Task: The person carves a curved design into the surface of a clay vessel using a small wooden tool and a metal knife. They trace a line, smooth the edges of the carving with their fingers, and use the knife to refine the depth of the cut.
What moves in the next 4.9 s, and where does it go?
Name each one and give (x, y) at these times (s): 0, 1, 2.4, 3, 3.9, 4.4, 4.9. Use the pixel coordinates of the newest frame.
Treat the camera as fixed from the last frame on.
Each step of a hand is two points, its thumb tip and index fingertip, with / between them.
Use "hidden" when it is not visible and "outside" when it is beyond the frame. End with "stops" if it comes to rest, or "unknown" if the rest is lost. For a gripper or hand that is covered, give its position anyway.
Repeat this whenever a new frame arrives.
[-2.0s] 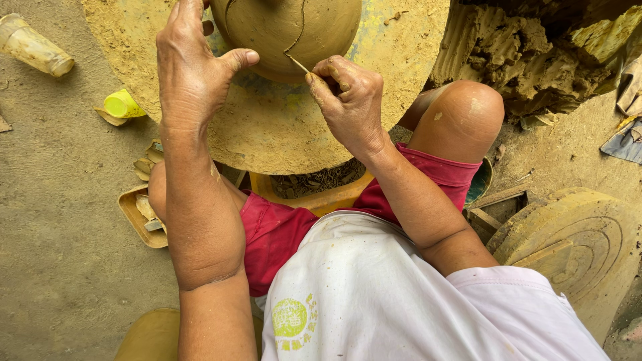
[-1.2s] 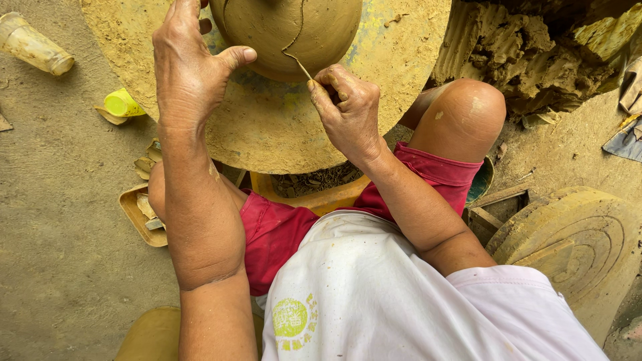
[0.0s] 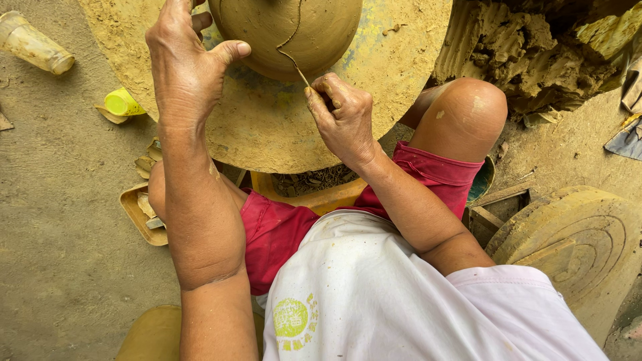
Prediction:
thin wooden carving tool: (304, 78) (308, 80) (319, 73) (319, 71) (324, 69) (328, 67) (335, 62)
left hand: (253, 48)/outside (250, 45)/outside (248, 51)/(198, 6) (241, 44)/(193, 4) (235, 40)/outside (239, 37)/outside (241, 38)/outside
right hand: (309, 88)/(314, 96) (316, 85)/(322, 87) (329, 74)/(335, 74) (327, 70)/(337, 71) (331, 70)/(342, 69) (336, 67)/(346, 68) (341, 59)/(352, 58)

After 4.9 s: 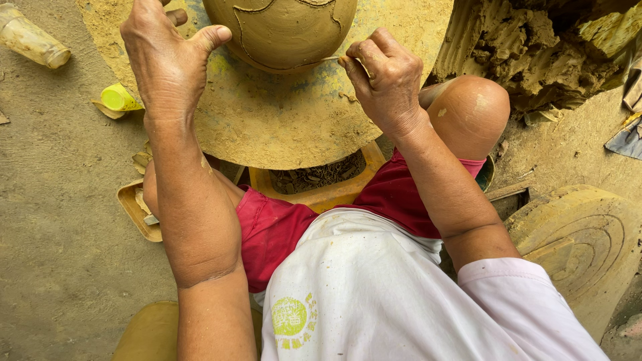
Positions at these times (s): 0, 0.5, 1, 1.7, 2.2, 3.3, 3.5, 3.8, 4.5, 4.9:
round clay vessel: (280, 28) (281, 26) (281, 23) (280, 24) (280, 25) (290, 8) stops
thin wooden carving tool: (334, 58) (347, 51) (349, 46) (342, 45) (335, 55) (341, 66) (401, 26) (386, 19) (368, 12) (368, 10)
left hand: (239, 33)/outside (239, 31)/outside (235, 32)/outside (230, 30)/outside (230, 28)/outside (222, 28)/outside outside outside/(182, 5) (204, 46)/outside (257, 117)/(221, 86)
right hand: (340, 55)/(351, 54) (356, 45)/(366, 48) (357, 54)/(358, 53) (348, 57)/(350, 56) (335, 66)/(340, 68) (347, 66)/(347, 74) (395, 40)/(391, 45) (385, 31)/(380, 29) (369, 23)/(363, 23) (369, 22)/(366, 25)

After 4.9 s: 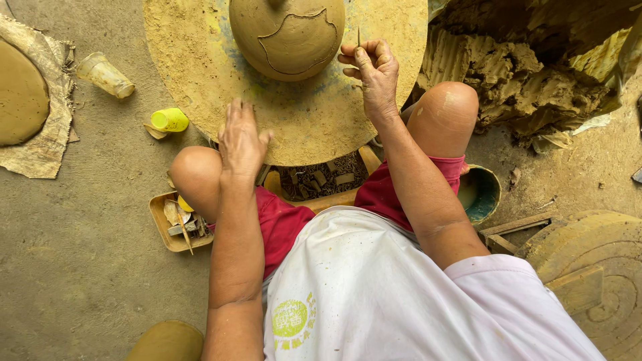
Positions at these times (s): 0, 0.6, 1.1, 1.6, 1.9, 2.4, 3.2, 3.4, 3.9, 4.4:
thin wooden carving tool: (359, 39) (373, 42) (373, 45) (365, 51) (364, 52) (362, 56) (363, 57) (362, 56) (372, 20) (351, 2)
left hand: (272, 122)/(246, 96) (244, 93)/(243, 105) (285, 91)/(252, 52) (296, 93)/(258, 40) (282, 103)/(258, 39) (285, 102)/(256, 45) (287, 105)/(253, 47) stops
right hand: (361, 47)/(359, 50) (373, 52)/(374, 54) (372, 55)/(373, 58) (366, 61)/(369, 64) (365, 64)/(368, 66) (364, 66)/(366, 68) (363, 67)/(366, 69) (364, 67)/(366, 69) (374, 33)/(378, 39) (357, 12)/(359, 16)

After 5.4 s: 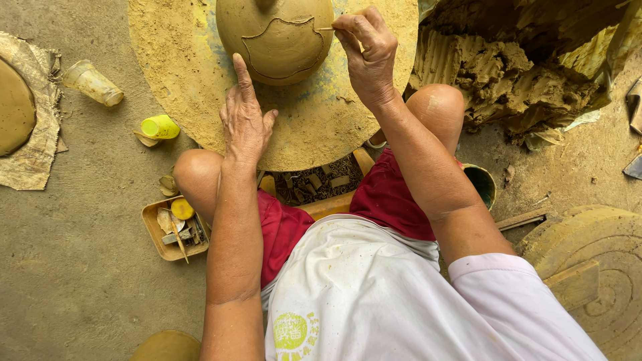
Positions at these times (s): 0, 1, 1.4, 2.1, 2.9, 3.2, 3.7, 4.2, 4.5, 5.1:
thin wooden carving tool: (327, 29) (313, 22) (313, 21) (317, 21) (322, 23) (322, 25) (321, 29) (322, 33) (326, 33) (319, 70)
left hand: (275, 114)/(232, 62) (276, 112)/(234, 59) (277, 112)/(234, 60) (277, 113)/(233, 60) (276, 113)/(234, 60) (276, 113)/(232, 60) (276, 113)/(231, 60) (275, 112)/(232, 59) (279, 114)/(233, 60) (270, 93)/(259, 84)
right hand: (336, 29)/(334, 26) (322, 23)/(319, 20) (322, 21)/(321, 19) (324, 19)/(324, 16) (329, 22)/(328, 22) (329, 25)/(328, 24) (326, 28)/(327, 28) (326, 32)/(327, 30) (335, 28)/(334, 30) (323, 62)/(331, 70)

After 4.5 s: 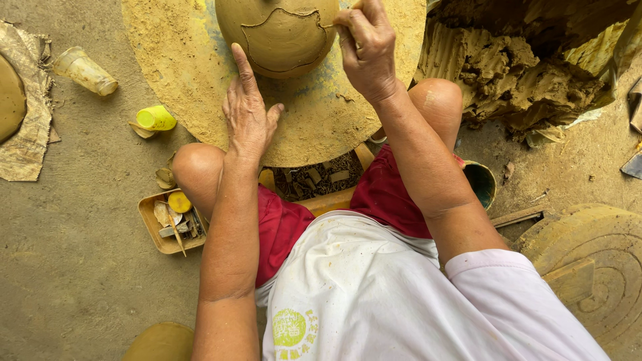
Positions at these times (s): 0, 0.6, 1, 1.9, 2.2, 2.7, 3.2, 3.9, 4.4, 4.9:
thin wooden carving tool: (329, 26) (321, 65) (298, 111) (323, 75) (311, 59) (309, 56) (313, 50) (314, 52) stops
left hand: (279, 109)/(231, 53) (269, 88)/(259, 79) (287, 111)/(281, 111) (264, 104)/(254, 103) (271, 110)/(227, 65) (279, 134)/(243, 75) (294, 138)/(253, 83) (299, 139)/(255, 83) (295, 139)/(252, 82) (289, 138)/(250, 81)
right hand: (338, 21)/(337, 23) (326, 56)/(334, 65) (308, 106)/(313, 103) (328, 80)/(331, 75) (317, 69)/(317, 63) (313, 61)/(315, 68) (317, 57)/(317, 66) (318, 60)/(317, 65) (318, 61)/(318, 65) (323, 59)/(322, 63)

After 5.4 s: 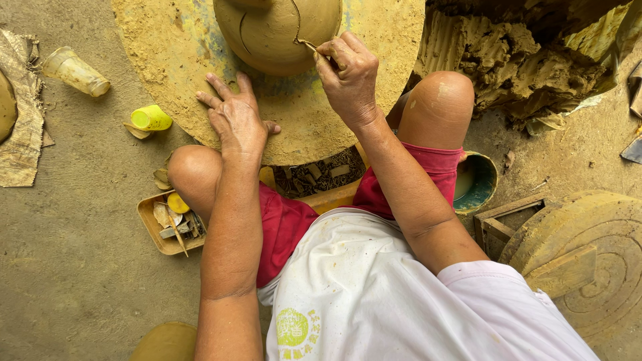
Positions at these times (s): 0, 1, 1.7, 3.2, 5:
round clay vessel: (278, 26) (278, 26) (272, 31) (265, 31) (261, 26)
thin wooden carving tool: (312, 48) (329, 51) (339, 33) (325, 59) hidden
left hand: (280, 133)/(236, 73) (266, 125)/(226, 69) (276, 42)/(210, 41) (254, 45)/(197, 7) (209, 35)/(196, 6)
right hand: (320, 50)/(318, 55) (344, 51)/(340, 60) (346, 39)/(342, 43) (335, 64)/(334, 65) unknown

